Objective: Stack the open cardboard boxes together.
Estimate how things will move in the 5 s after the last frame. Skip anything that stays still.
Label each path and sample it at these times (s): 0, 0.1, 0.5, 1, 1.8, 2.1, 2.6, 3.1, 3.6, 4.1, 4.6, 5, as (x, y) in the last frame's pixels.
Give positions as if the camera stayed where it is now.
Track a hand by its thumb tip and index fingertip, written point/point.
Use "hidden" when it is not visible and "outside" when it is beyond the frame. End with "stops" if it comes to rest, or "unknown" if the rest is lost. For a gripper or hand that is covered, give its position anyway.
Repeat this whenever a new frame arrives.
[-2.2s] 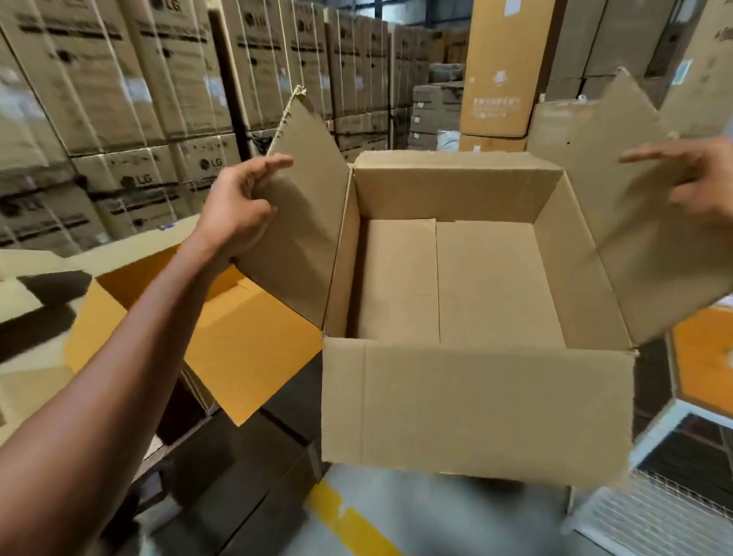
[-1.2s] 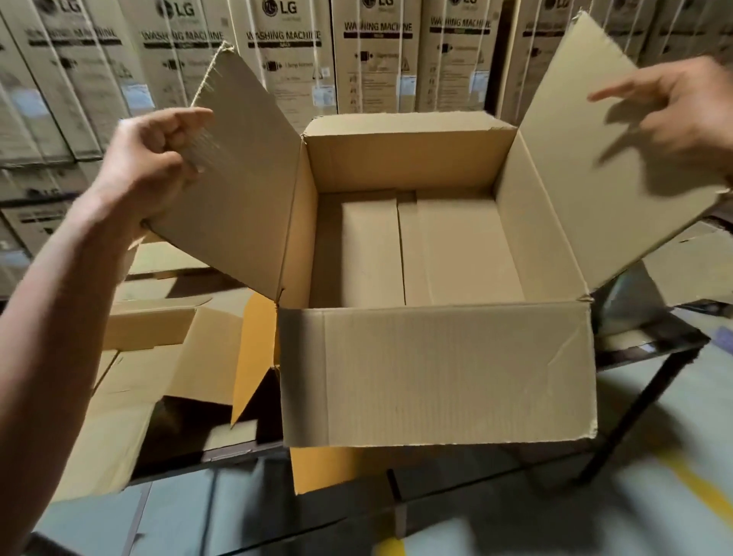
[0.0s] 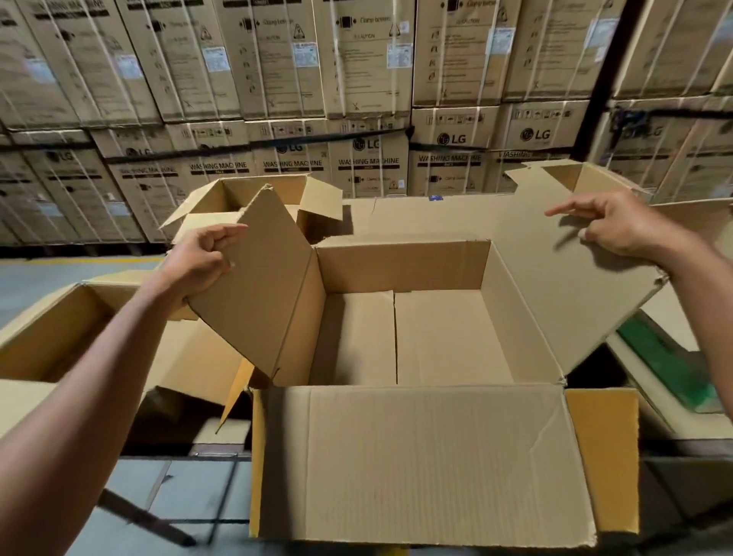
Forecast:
large open brown cardboard box: (412, 350) (413, 353) (410, 336) (414, 333) (419, 326) (420, 326) (282, 179) stops
left hand: (224, 269)/(244, 229) (227, 271)/(246, 232) (234, 280)/(255, 244) (242, 295)/(255, 261) (246, 304)/(263, 268) (242, 310)/(255, 281) (237, 288)/(242, 264) (100, 484)/(92, 446) outside outside outside outside
right hand: (588, 237)/(545, 215) (585, 243)/(545, 219) (579, 254)/(535, 232) (587, 287)/(546, 263) (608, 288)/(573, 265) (600, 296)/(587, 276) (567, 250)/(560, 222) (307, 301)/(289, 269) (49, 555)/(25, 532) outside outside outside

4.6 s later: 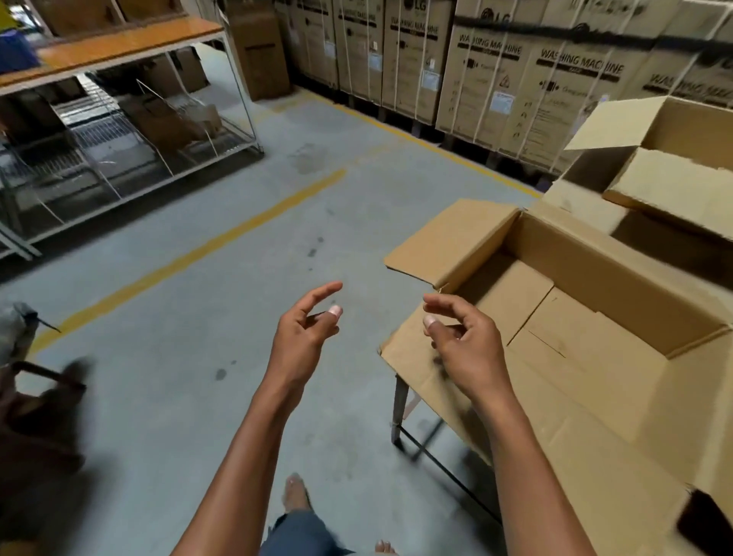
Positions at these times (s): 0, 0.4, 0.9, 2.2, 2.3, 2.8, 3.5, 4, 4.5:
left hand: (340, 308)/(343, 286) (326, 197)/(334, 185) (384, 125)/(393, 114) (574, 54)/(588, 48) (590, 48)/(604, 43) (646, 51)/(661, 47) (721, 52)/outside outside outside
right hand: (429, 318)/(425, 297) (402, 228)/(403, 212) (437, 167)/(444, 155) (580, 97)/(592, 91) (597, 92)/(610, 85) (636, 88)/(650, 84) (668, 86)/(681, 83) (724, 87)/outside (696, 89)/(696, 93)

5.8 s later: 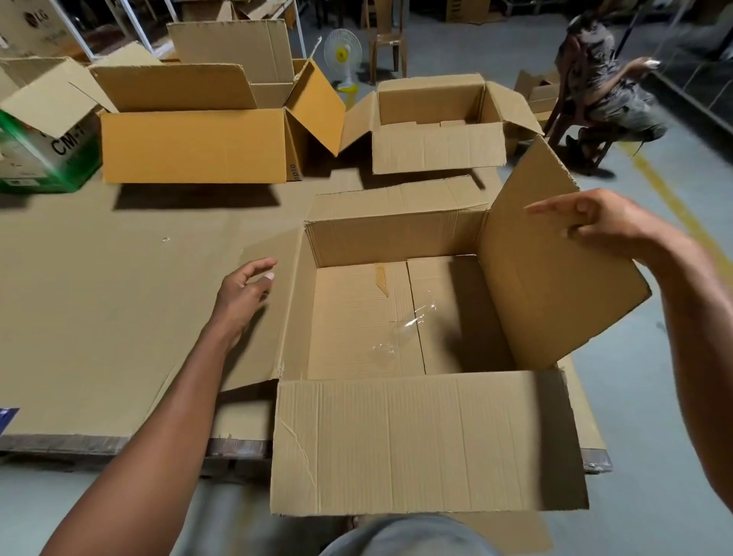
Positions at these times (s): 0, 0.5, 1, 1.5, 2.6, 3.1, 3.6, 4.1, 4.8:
open brown box with tape scraps inside: (407, 327) (407, 326) (407, 322) (409, 323) (664, 417) outside outside (691, 217) (597, 137)
left hand: (271, 276)/(277, 258) (250, 310)/(253, 288) (228, 261)/(248, 230) (246, 267)/(280, 217) (554, 300)/(602, 248) outside (683, 232)/(702, 204) (653, 158)/(663, 138) (568, 88)/(571, 72)
right hand: (574, 236)/(527, 213) (563, 231)/(512, 210) (553, 233)/(503, 210) (585, 244)/(535, 209) outside outside outside outside (692, 68)/(671, 56)

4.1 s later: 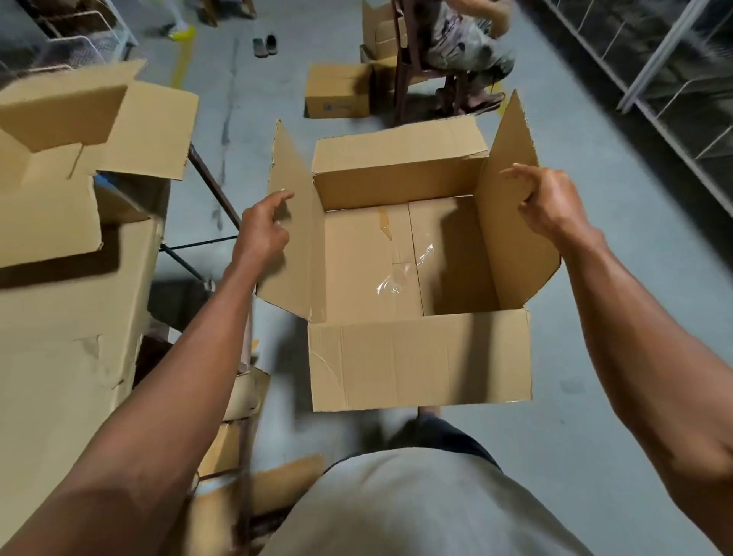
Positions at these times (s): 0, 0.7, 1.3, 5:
open brown box with tape scraps inside: (410, 264) (347, 109) (265, 27) outside
left hand: (272, 231)/(291, 192) (244, 83)/(251, 54) outside outside
right hand: (537, 209)/(507, 174) (413, 35)/(388, 17) outside outside

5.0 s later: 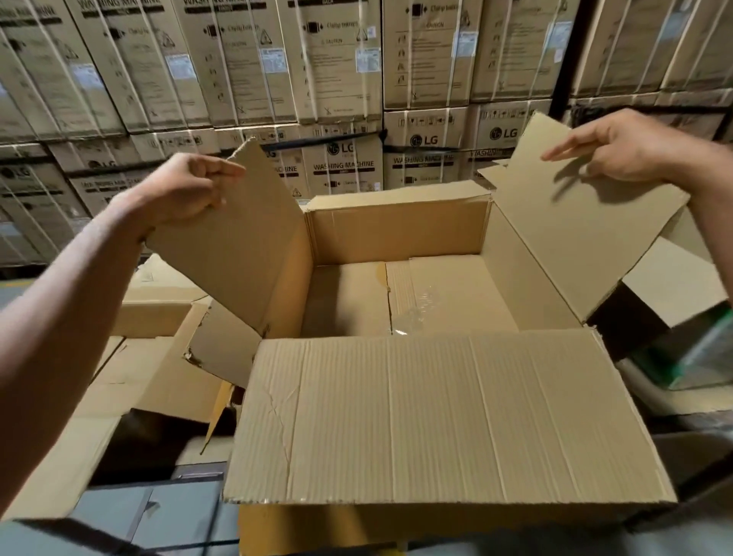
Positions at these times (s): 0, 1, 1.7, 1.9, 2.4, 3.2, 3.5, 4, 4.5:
open brown box with tape scraps inside: (407, 304) (402, 322) (402, 324) (401, 323) (400, 322) (382, 298) stops
left hand: (215, 202)/(242, 171) (259, 297)/(279, 268) (259, 306)/(272, 278) (262, 305)/(274, 278) (249, 321)/(261, 299) (225, 311)/(233, 273) (156, 407)/(155, 366) outside/(16, 513) outside
right hand: (589, 166)/(546, 147) (545, 264)/(510, 254) (563, 284)/(530, 267) (563, 285)/(537, 265) (560, 300)/(547, 283) (458, 252)/(442, 232) (358, 297)/(340, 282) (156, 467)/(128, 453) (69, 493)/(53, 471)

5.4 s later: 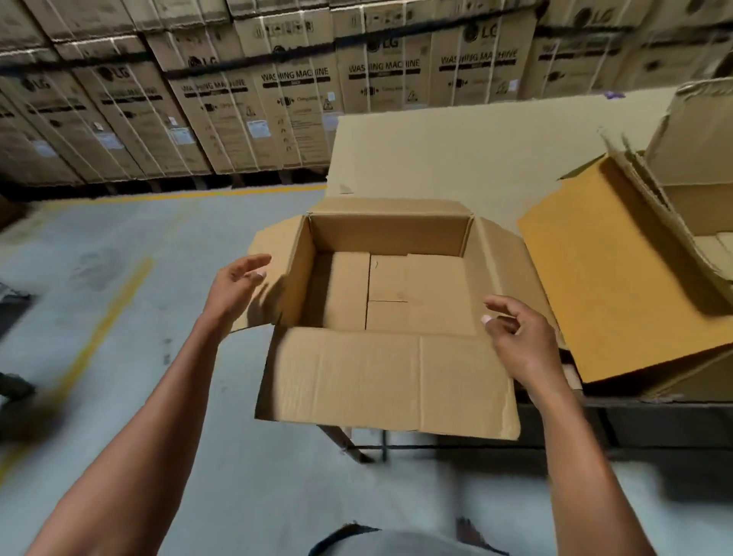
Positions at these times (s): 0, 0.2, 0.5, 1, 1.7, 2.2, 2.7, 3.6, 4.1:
smaller open brown cardboard box: (387, 304) (387, 304) (387, 304) (373, 302) (356, 304) (350, 301) (349, 301) (362, 374) outside
left hand: (260, 276)/(272, 259) (246, 280)/(258, 260) (233, 274)/(240, 259) (230, 257)/(238, 223) (189, 257)/(206, 226) (199, 247)/(213, 217) (204, 259)/(224, 216) (197, 304)/(227, 256) (199, 484)/(249, 457)
right hand: (488, 316)/(484, 295) (477, 339)/(476, 317) (468, 363)/(469, 340) (466, 314)/(463, 293) (504, 289)/(496, 268) (504, 244)/(485, 217) (440, 244)/(411, 213) (507, 418)/(484, 346) outside

